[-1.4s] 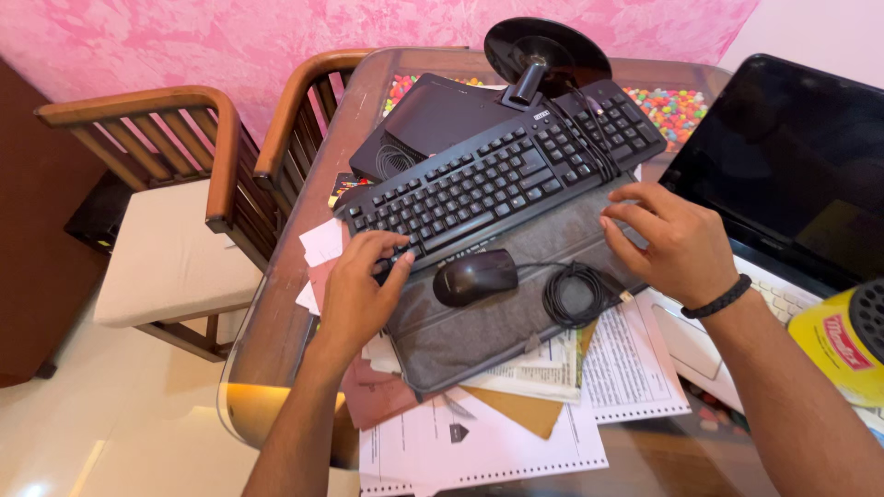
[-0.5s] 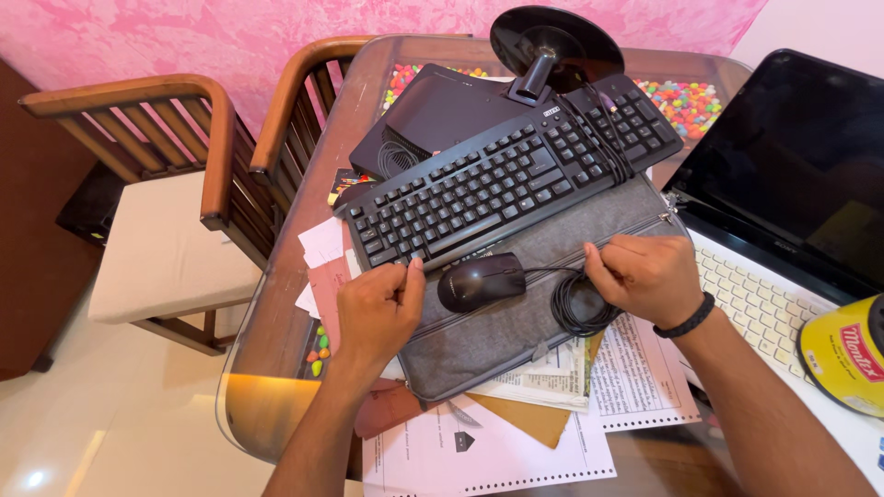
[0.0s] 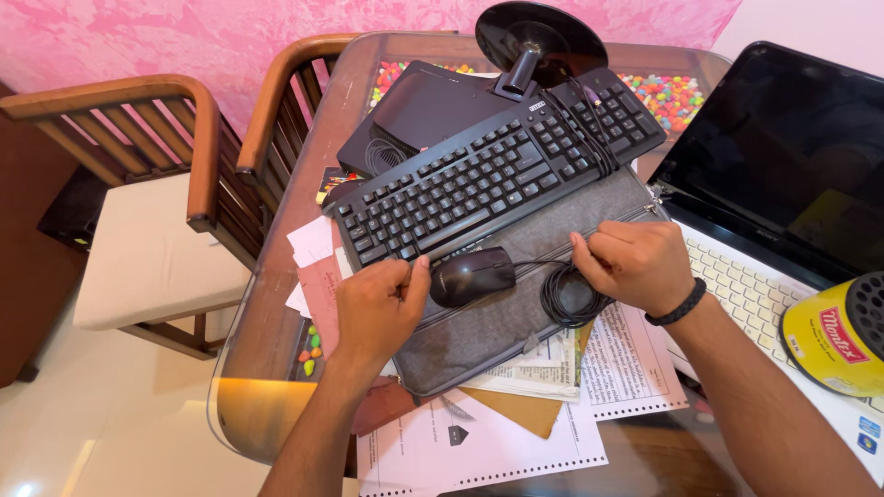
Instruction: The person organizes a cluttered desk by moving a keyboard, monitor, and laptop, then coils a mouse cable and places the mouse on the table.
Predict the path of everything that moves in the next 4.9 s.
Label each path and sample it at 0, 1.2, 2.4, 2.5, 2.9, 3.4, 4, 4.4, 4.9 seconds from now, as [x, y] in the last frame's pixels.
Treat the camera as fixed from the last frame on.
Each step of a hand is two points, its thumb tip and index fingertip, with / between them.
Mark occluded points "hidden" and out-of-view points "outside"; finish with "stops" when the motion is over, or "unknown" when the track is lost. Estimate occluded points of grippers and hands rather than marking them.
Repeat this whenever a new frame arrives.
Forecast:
black keyboard: [500, 168] [500, 157] [476, 198] [468, 199] [497, 247] [584, 281] [662, 222] [648, 218] [660, 191]
left hand: [425, 262]/[404, 295] [497, 236]/[491, 166] [471, 226]/[492, 191] [472, 233]/[492, 200] [493, 295]/[525, 274] [524, 283]/[559, 251] [564, 361]/[558, 316] [555, 331]/[555, 299] [571, 320]/[563, 282]
right hand: [572, 237]/[608, 262] [527, 217]/[523, 171] [549, 266]/[534, 236] [543, 285]/[544, 264] [661, 300]/[650, 271] [673, 396]/[633, 345] [691, 386]/[667, 333] [704, 403]/[713, 338] [709, 351]/[711, 328]

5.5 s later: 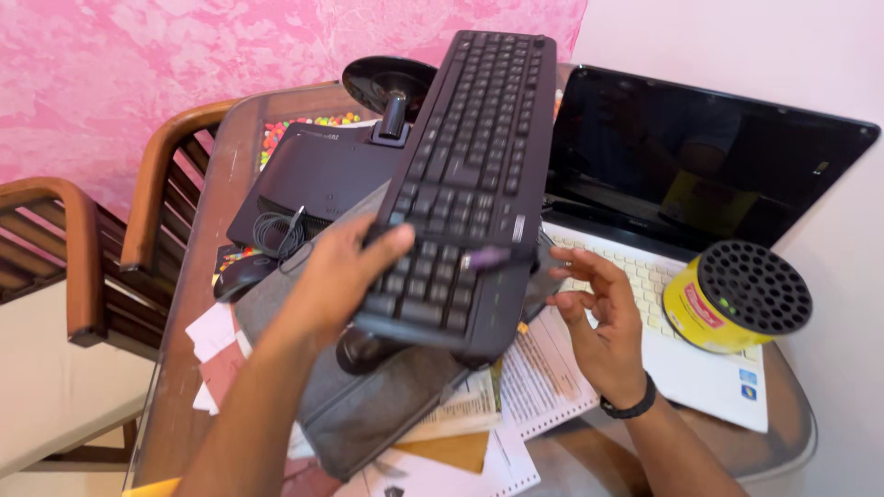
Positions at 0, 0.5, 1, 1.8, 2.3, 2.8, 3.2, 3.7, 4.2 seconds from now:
black keyboard: [477, 173] [487, 51] [497, 55] [499, 90] [499, 95] [524, 108] [521, 110] [522, 106] [525, 102]
white laptop with black screen: [660, 248] [660, 248] [660, 248] [660, 248] [649, 240] [640, 242] [639, 243] [636, 236] [630, 239]
left hand: [408, 239]/[419, 236] [472, 84]/[464, 71] [496, 100]/[476, 85] [501, 123]/[481, 116] [515, 141]/[505, 127] [524, 177]/[512, 159] [526, 177]/[515, 153] [519, 181]/[530, 142] [512, 182]/[534, 146]
right hand: [558, 300]/[574, 254] [506, 203]/[539, 147] [468, 174]/[501, 129] [532, 106]/[552, 69] [546, 109]/[559, 76] [543, 127]/[566, 70] stops

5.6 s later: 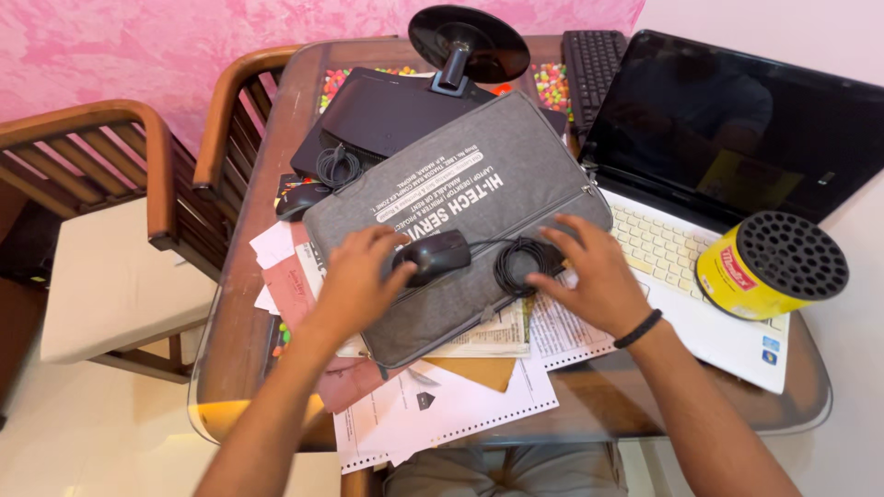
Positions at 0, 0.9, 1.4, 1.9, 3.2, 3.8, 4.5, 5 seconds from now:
grey laptop sleeve: [456, 221] [456, 221] [451, 224] [486, 252] [515, 280] [516, 282] stops
black mouse with coiled black cable: [432, 257] [475, 289] [534, 367] stops
left hand: [408, 271]/[404, 242] [478, 289]/[464, 251] [419, 180]/[395, 156] [456, 188]/[450, 170] [490, 218]/[483, 198] [488, 219]/[481, 202] [488, 212]/[482, 205] [470, 203]/[444, 203]
right hand: [532, 283]/[545, 232] [527, 309]/[528, 249] [530, 339]/[518, 278] [545, 344]/[523, 292] [565, 374]/[554, 326] stops

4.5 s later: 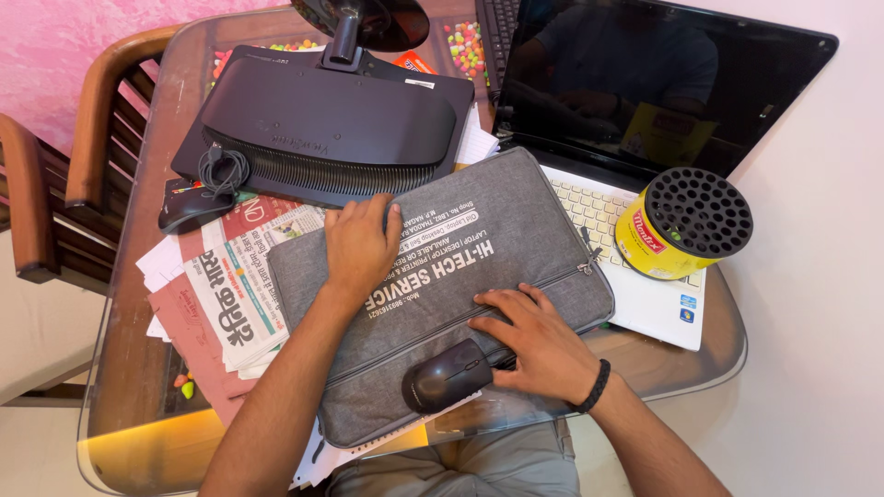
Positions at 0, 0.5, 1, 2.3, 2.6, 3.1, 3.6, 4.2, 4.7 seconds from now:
grey laptop sleeve: [437, 283] [434, 284] [431, 282] [431, 288] [431, 288] [431, 288] [442, 293] [448, 307] [448, 307]
black mouse with coiled black cable: [446, 376] [446, 376] [446, 376] [425, 342] [400, 315] [395, 336] stops
left hand: [396, 207]/[390, 199] [377, 198]/[352, 198] [369, 195]/[346, 193] [446, 371]/[439, 296] [419, 343]/[412, 282] [379, 257]/[361, 230] [356, 217]/[355, 218] [346, 212]/[318, 199] [314, 193]/[286, 190]
right hand: [484, 375]/[476, 325] [488, 378]/[474, 327] [492, 379]/[476, 334] [475, 325]/[475, 302] [449, 296]/[450, 261] [413, 279]/[414, 236] [378, 204]/[381, 172] [409, 184]/[430, 147] [411, 189]/[438, 148]

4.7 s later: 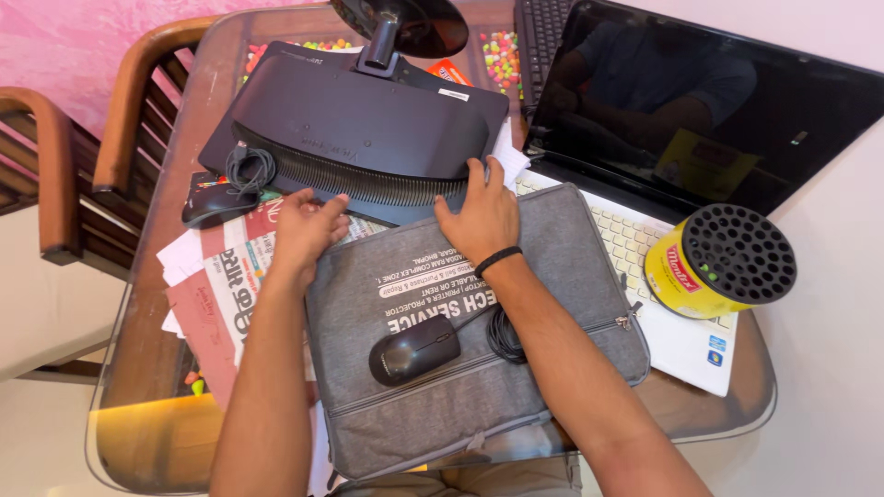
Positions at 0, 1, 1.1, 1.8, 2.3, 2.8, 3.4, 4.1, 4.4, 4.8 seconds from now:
black monitor with round stand: [359, 120] [359, 120] [359, 120] [359, 120] [356, 118] [358, 113] [353, 129] [339, 127] [339, 127] [349, 121]
black mouse with coiled grey cable: [220, 203] [220, 203] [220, 203] [220, 203] [220, 203] [220, 203] [220, 203] [205, 220] [213, 222] [205, 220]
left hand: [343, 197]/[314, 190] [364, 198]/[349, 183] [373, 196]/[356, 180] [399, 205]/[385, 192] [397, 210]/[389, 202] [407, 220]/[402, 211] [430, 256]/[423, 241] [271, 227]/[250, 193] [238, 172]/[215, 161] [245, 161]/[217, 150]
right hand: [441, 200]/[473, 160] [440, 213]/[445, 191] [440, 214]/[445, 191] [436, 222]/[445, 188] [439, 212]/[459, 178] [453, 203]/[471, 172] [450, 214]/[454, 193] [398, 218]/[392, 167] stops

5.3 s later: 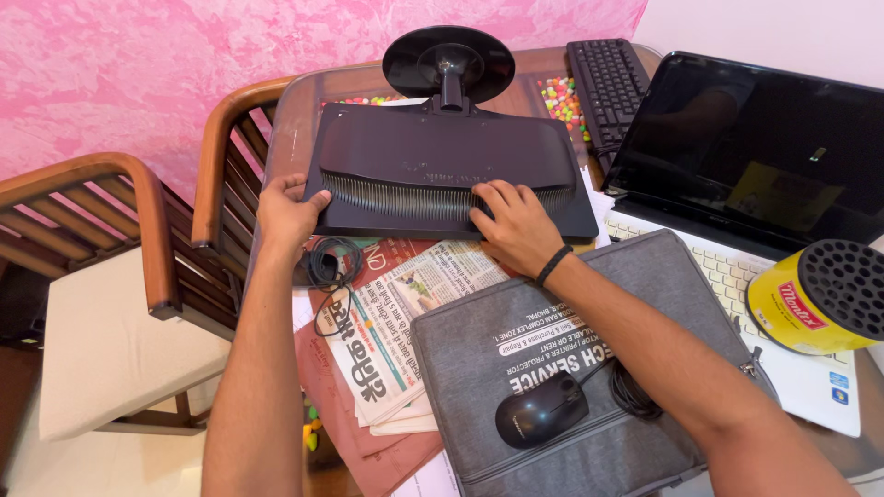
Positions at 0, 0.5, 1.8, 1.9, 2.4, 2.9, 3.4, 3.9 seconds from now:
black monitor with round stand: [447, 157] [452, 132] outside outside outside outside outside outside
left hand: [326, 194]/[304, 179] [308, 179]/[303, 172] outside outside outside outside outside [298, 52]/[264, 61]
right hand: [485, 241]/[475, 212] [501, 192]/[486, 171] outside outside [454, 123]/[461, 81] [452, 125]/[459, 88] [451, 135]/[461, 98] [449, 136]/[458, 91]

